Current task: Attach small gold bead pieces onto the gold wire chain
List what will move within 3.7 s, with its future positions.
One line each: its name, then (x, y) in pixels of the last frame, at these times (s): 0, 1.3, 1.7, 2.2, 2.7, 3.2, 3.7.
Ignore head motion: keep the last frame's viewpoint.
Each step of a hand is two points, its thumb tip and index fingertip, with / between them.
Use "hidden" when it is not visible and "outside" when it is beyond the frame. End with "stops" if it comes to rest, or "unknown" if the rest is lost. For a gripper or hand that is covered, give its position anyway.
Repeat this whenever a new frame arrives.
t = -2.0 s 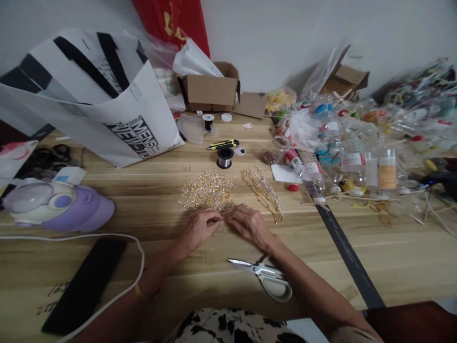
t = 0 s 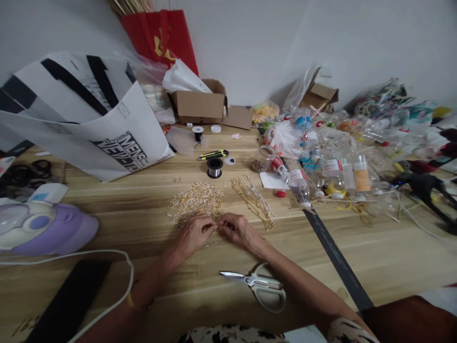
thin gold wire chain: (217, 226) (220, 219) (220, 219) (220, 219) (216, 216) stops
left hand: (213, 225)/(216, 231) (206, 213)/(208, 214) (206, 214)/(207, 216) (204, 213)/(204, 215) (212, 214)/(211, 215) stops
right hand: (221, 226)/(220, 230) (221, 219)/(223, 222) (220, 219)/(223, 222) (221, 219)/(223, 222) (215, 215)/(218, 219) (218, 214)/(219, 217) (219, 215)/(220, 219)

